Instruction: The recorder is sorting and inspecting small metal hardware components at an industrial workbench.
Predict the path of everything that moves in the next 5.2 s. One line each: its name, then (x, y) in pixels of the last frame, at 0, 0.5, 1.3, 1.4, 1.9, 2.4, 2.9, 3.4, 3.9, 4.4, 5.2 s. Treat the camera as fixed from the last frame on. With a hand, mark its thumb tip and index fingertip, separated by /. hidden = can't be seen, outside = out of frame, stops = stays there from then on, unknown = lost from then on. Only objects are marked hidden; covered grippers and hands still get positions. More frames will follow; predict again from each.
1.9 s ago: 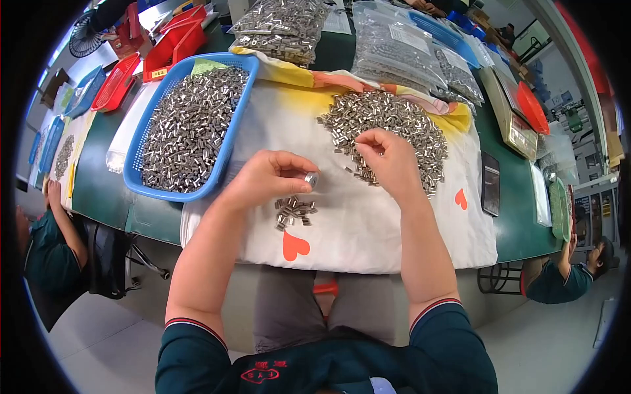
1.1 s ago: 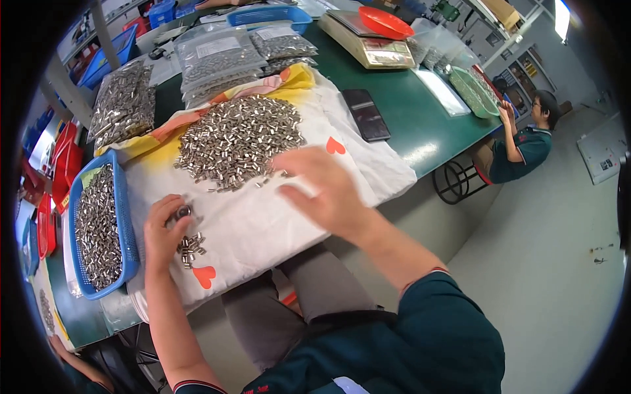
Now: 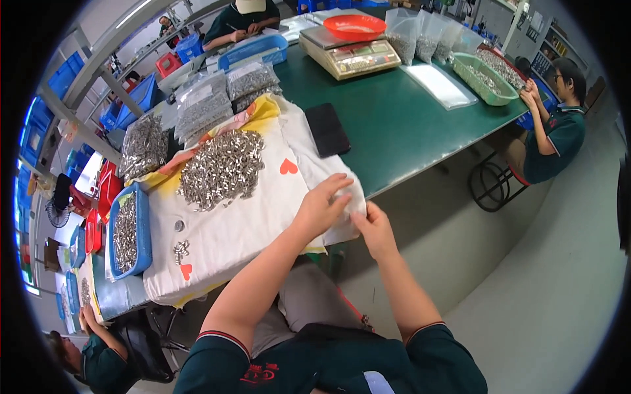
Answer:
small metal pin: hidden hidden hidden hidden hidden hidden hidden hidden hidden (199, 208) (186, 204)
left hand: (349, 198)/(349, 180) (316, 175)/(324, 157) (318, 162)/(321, 150) (318, 159)/(325, 147) (318, 180)/(335, 166) (338, 199)/(332, 181) (206, 261)/(197, 239) (181, 259)/(181, 251) (177, 270)/(174, 266) (178, 239)/(177, 232) (172, 223)/(176, 211)
right hand: (352, 213)/(350, 211) (328, 190)/(326, 169) (328, 193)/(310, 181) (321, 205)/(304, 192) (340, 169)/(328, 164) (340, 199)/(330, 185) (426, 215)/(431, 205) (209, 242)/(203, 234) (189, 259)/(184, 253) (201, 212)/(199, 207) (187, 204)/(186, 200)

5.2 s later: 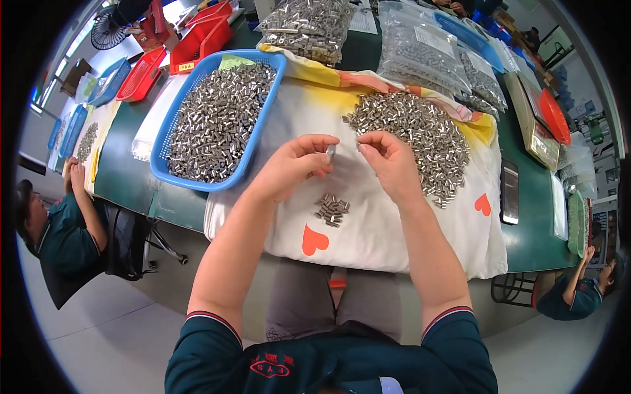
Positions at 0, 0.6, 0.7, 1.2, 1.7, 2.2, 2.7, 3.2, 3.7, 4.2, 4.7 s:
round steel ring gauge: (330, 152) (338, 156) (340, 155) (341, 154) (330, 155) (341, 156) (342, 159) (341, 165) (340, 188) (342, 164) (344, 155)
small metal pin: (358, 145) (343, 156) (343, 156) (343, 157) hidden hidden hidden hidden hidden hidden hidden
small metal pin: hidden hidden hidden hidden hidden hidden hidden hidden (380, 171) (351, 167) (345, 159)
left hand: (327, 156)/(336, 141) (332, 162)/(342, 143) (333, 162)/(343, 144) (333, 165)/(341, 145) (323, 162)/(335, 143) (335, 164)/(344, 146) (336, 169)/(344, 150) (336, 173)/(344, 154) (333, 199)/(345, 179) (336, 173)/(343, 154) (338, 168)/(343, 148)
right hand: (362, 146)/(359, 139) (350, 160)/(348, 154) (350, 160)/(348, 154) (348, 163)/(349, 155) (340, 169)/(337, 158) (351, 162)/(349, 156) (352, 166)/(352, 160) (352, 168)/(352, 162) (390, 167)/(388, 163) (359, 172)/(359, 167) (353, 162)/(354, 161)

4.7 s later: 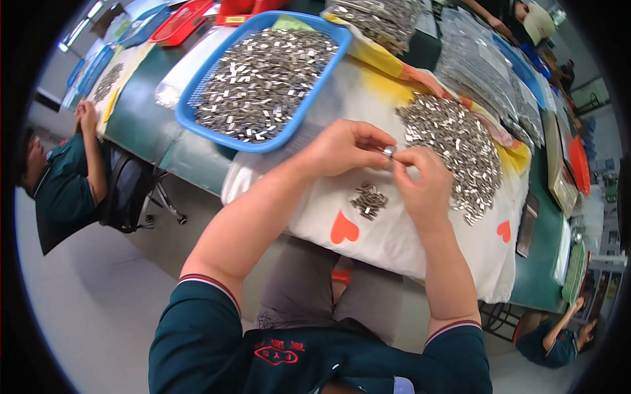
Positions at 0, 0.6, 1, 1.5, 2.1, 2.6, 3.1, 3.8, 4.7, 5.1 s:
round steel ring gauge: (389, 152) (384, 162) (390, 169) (390, 156) (388, 156) (386, 163) (387, 164) (389, 154) (392, 156) (381, 163)
small metal pin: hidden hidden hidden hidden hidden hidden (408, 138) (399, 154) (397, 160) (386, 166)
left hand: (383, 163)/(390, 144) (379, 173)/(388, 155) (385, 178)/(395, 162) (384, 163)/(393, 147) (384, 166)/(389, 149) (379, 172)/(389, 156) (382, 175)/(391, 158) (382, 166)/(392, 149) (387, 166)/(393, 148) (378, 173)/(387, 157)
right hand: (400, 161)/(402, 160) (408, 157)/(409, 150) (413, 152)/(414, 149) (401, 163)/(402, 157) (400, 165)/(400, 161) (396, 167)/(404, 158) (411, 145)/(415, 137) (404, 157)/(406, 154) (398, 164)/(399, 160) (397, 164)/(402, 154)

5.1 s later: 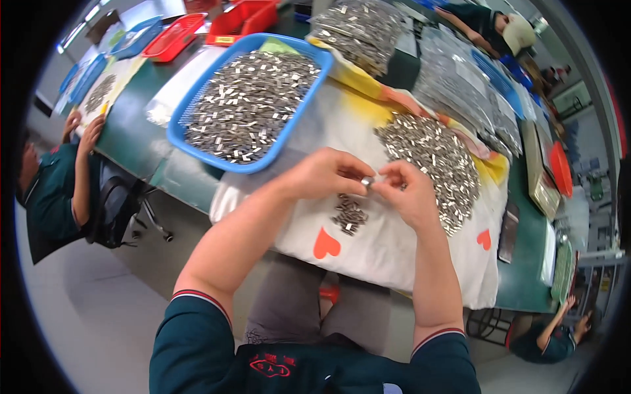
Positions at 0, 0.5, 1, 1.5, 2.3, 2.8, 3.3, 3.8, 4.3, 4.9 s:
round steel ring gauge: (367, 182) (366, 185) (365, 184) (373, 174) (373, 192) (377, 191) (378, 181) (389, 172) (383, 176) (380, 186)
small metal pin: hidden hidden hidden hidden hidden (398, 161) (393, 166) (393, 175) (389, 178) hidden
left hand: (364, 192)/(373, 176) (363, 194)/(372, 180) (360, 191)/(371, 176) (367, 180)/(376, 165) (368, 199)/(377, 184) (371, 199)/(380, 184) (375, 191)/(383, 176) (383, 183)/(387, 165) (379, 188)/(385, 171) (373, 199)/(381, 182)
right hand: (382, 183)/(387, 173) (396, 174)/(393, 171) (397, 174)/(395, 173) (384, 183)/(384, 177) (407, 171)/(410, 166) (399, 167)/(400, 163) (396, 170)/(397, 169) (395, 180)/(396, 175) (394, 182)/(393, 177) (398, 152)/(397, 149)

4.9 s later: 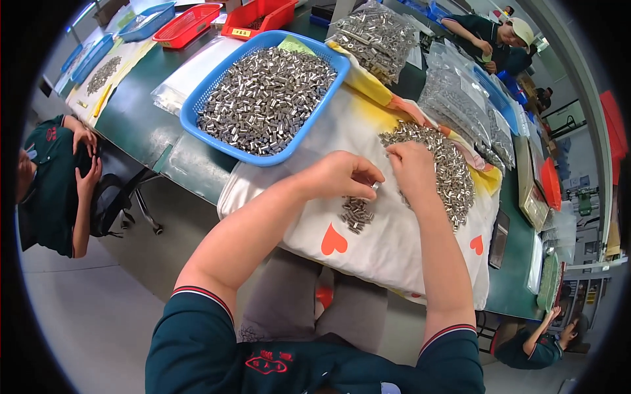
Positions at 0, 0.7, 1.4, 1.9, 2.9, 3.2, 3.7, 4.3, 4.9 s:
round steel ring gauge: (377, 185) (377, 176) (373, 174) (372, 181) (372, 174) (374, 176) (373, 176) (372, 178) (380, 171)
left hand: (370, 197)/(378, 182) (374, 185)/(381, 171) (368, 181)/(375, 168) (366, 190)/(375, 176) (369, 182)/(375, 168) (370, 181)/(376, 167) (370, 185)/(374, 171) (369, 184)/(375, 171) (375, 179)/(378, 164)
right hand: (393, 154)/(392, 151) (393, 173)/(392, 169) (381, 182)/(382, 176) (409, 180)/(410, 177) (392, 181)/(388, 176) (383, 184)/(380, 177) (379, 186)/(383, 181) (384, 186)/(384, 180) (386, 178)/(387, 174)

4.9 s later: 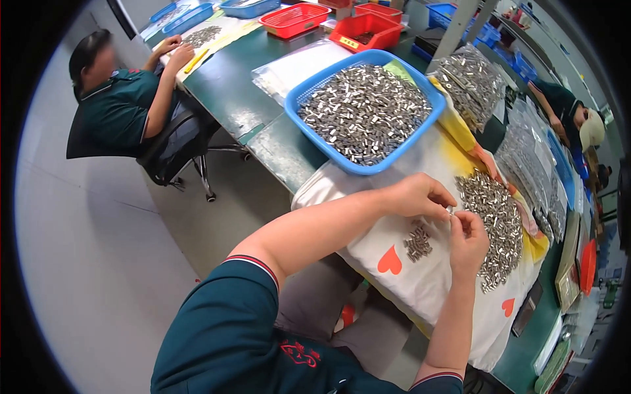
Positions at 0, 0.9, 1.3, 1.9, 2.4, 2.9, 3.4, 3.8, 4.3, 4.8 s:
round steel ring gauge: (451, 211) (439, 217) (446, 225) (455, 214) (452, 214) (439, 208) (440, 216) (438, 221) (440, 218) (458, 216)
small metal pin: hidden hidden hidden (459, 218) (453, 218) (442, 214) (445, 221) hidden hidden hidden
left hand: (445, 217)/(450, 204) (435, 224)/(444, 214) (439, 232)/(448, 221) (447, 222)/(455, 212) (445, 223)/(452, 211) (434, 214)/(442, 204) (437, 221)/(444, 211) (435, 225)/(443, 215) (435, 224)/(445, 214) (451, 225)/(456, 211)
right hand: (453, 219)/(455, 215) (455, 223)/(460, 218) (465, 235)/(466, 230) (460, 223)/(461, 220) (454, 223)/(455, 219) (449, 220)/(451, 216) (449, 226)/(450, 221) (474, 218)/(477, 216) (457, 220)/(458, 218) (461, 226)/(463, 223)

